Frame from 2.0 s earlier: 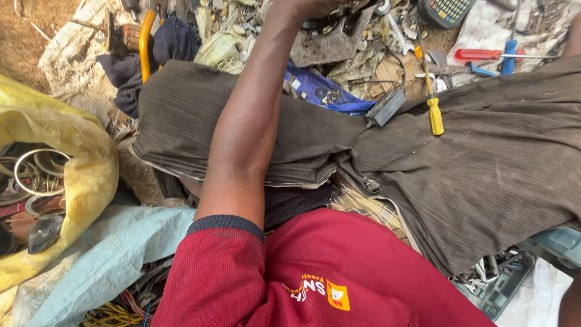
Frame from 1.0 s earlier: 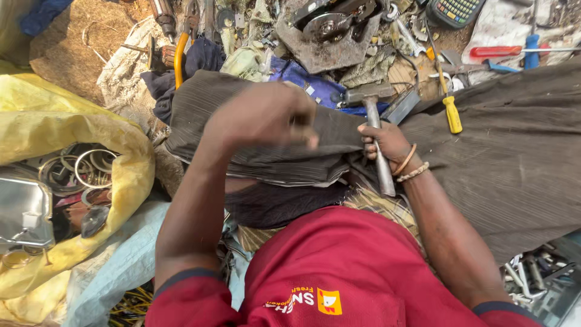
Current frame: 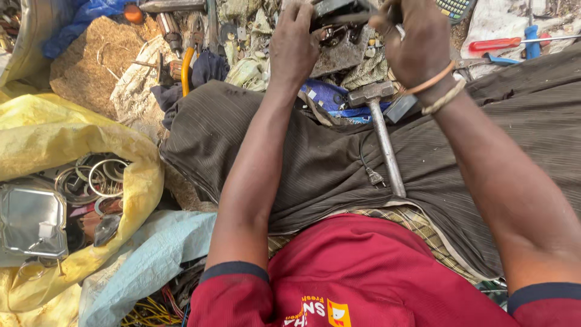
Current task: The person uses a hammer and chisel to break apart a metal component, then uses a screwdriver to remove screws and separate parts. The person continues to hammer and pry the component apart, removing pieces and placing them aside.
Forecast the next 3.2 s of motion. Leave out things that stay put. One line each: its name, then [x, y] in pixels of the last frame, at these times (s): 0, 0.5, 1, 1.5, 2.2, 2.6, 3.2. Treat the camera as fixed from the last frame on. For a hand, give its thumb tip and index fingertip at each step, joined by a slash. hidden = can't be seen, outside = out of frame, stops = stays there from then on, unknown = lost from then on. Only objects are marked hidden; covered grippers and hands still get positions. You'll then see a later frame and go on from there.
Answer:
flat steel chisel: hidden [405, 99] [377, 52] [382, 66] [388, 83] stops
open black hard drive casing: [338, 16] [340, 25] [338, 26] [352, 36] [344, 29] stops
shiny hard drive platter: hidden hidden hidden [308, 10] [334, 86] hidden hidden
left hand: [322, 32]/[313, 7] [318, 25]/[306, 12] [323, 24]/[302, 6] outside [99, 3]/outside [93, 22]/[95, 22] outside

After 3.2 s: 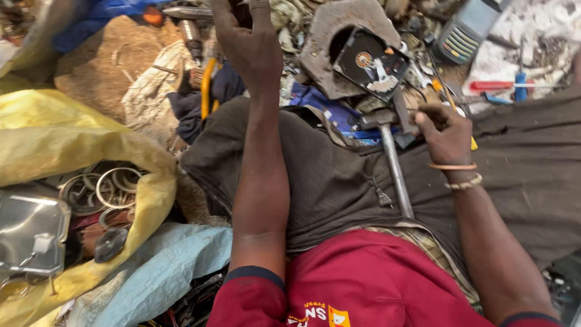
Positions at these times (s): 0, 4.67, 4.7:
metal-handled hammer: [391, 159] [404, 157] [405, 142]
open black hard drive casing: [370, 64] [369, 25] [369, 24]
right hand: [418, 115]/[419, 107] [392, 131]/[392, 135] [394, 129]/[394, 130]

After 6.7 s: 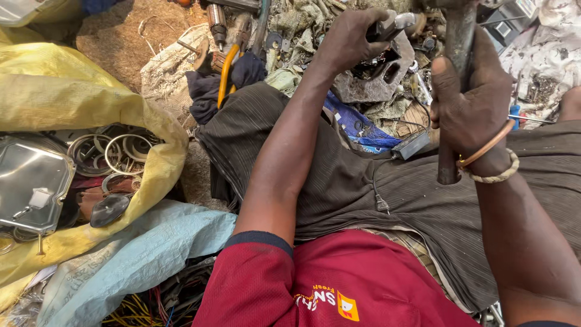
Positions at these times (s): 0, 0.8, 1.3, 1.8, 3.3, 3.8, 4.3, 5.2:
metal-handled hammer: [458, 64] [457, 74] [443, 86] [404, 157] [380, 175] stops
flat steel chisel: hidden hidden hidden hidden [412, 88] [385, 97] [327, 72] [406, 64]
open black hard drive casing: [386, 32] [384, 46] [381, 41] [373, 40] [349, 51] [347, 46] stops
curved metal magnet bracket: hidden hidden hidden hidden [414, 128] [401, 121] [433, 113] [416, 93]
left hand: [388, 45]/[387, 16] [383, 53]/[385, 9] [385, 57]/[386, 22] [388, 42]/[373, 15] [338, 14]/[330, 29] [396, 36]/[397, 44] [353, 12]/[351, 37] [431, 76]/[418, 76]
right hand: [432, 63]/[450, 26] [435, 68]/[445, 71] [409, 78]/[425, 75] [387, 154]/[393, 158] [408, 125]/[405, 115] [390, 118]/[392, 108] [416, 118]/[429, 102] [415, 97]/[407, 100]

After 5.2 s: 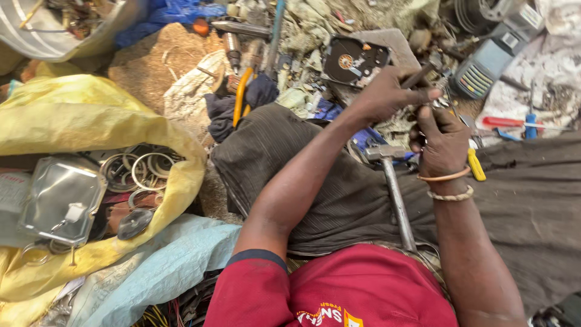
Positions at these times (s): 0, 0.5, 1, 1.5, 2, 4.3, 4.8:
flat steel chisel: [413, 80] [276, 48] [288, 43] [328, 45] hidden hidden [465, 72]
curved metal magnet bracket: [425, 107] [203, 26] [206, 24] hidden hidden [129, 166] [129, 166]
left hand: [438, 90]/[426, 90] outside/[265, 6] [250, 1]/[267, 10] outside/[308, 5] unknown
right hand: [424, 111]/[416, 114] [387, 88]/[391, 80] [370, 59]/[369, 44] [404, 49]/[400, 41] [390, 83]/[397, 66] unknown

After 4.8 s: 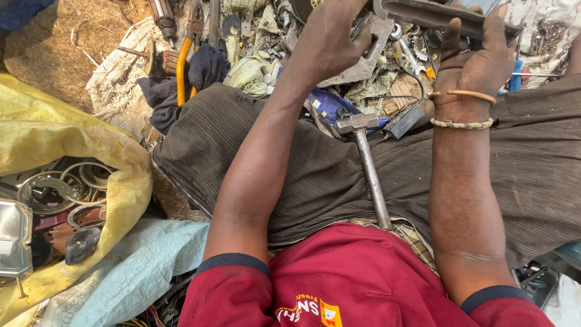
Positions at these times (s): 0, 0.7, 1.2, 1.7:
flat steel chisel: [445, 18] [477, 37] [472, 37] [467, 88]
left hand: [370, 25]/outside [404, 37]/[403, 2] [398, 45]/[378, 6] [375, 17]/[364, 21]
right hand: [506, 11]/[502, 4] [544, 45]/[558, 33] [539, 35]/outside [533, 49]/[532, 54]

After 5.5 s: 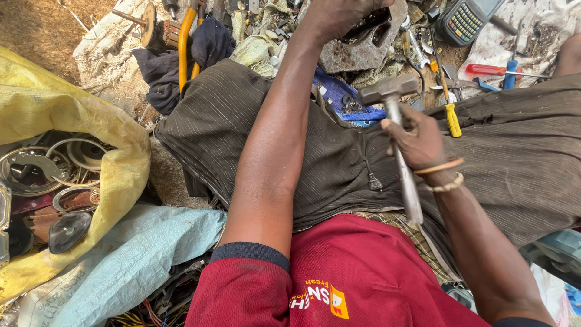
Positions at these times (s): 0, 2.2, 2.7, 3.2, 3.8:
metal-handled hammer: [399, 144] [391, 155] stops
small silver metal bracket: hidden [369, 98] [396, 80] [42, 196] [42, 196]
left hand: outside/[376, 3] [286, 7]/[282, 4] [292, 6]/[287, 1] unknown
right hand: [387, 124]/[395, 108] [374, 100]/[375, 85] [409, 88]/[413, 70] [380, 119]/[380, 107] [377, 150]/[374, 142]

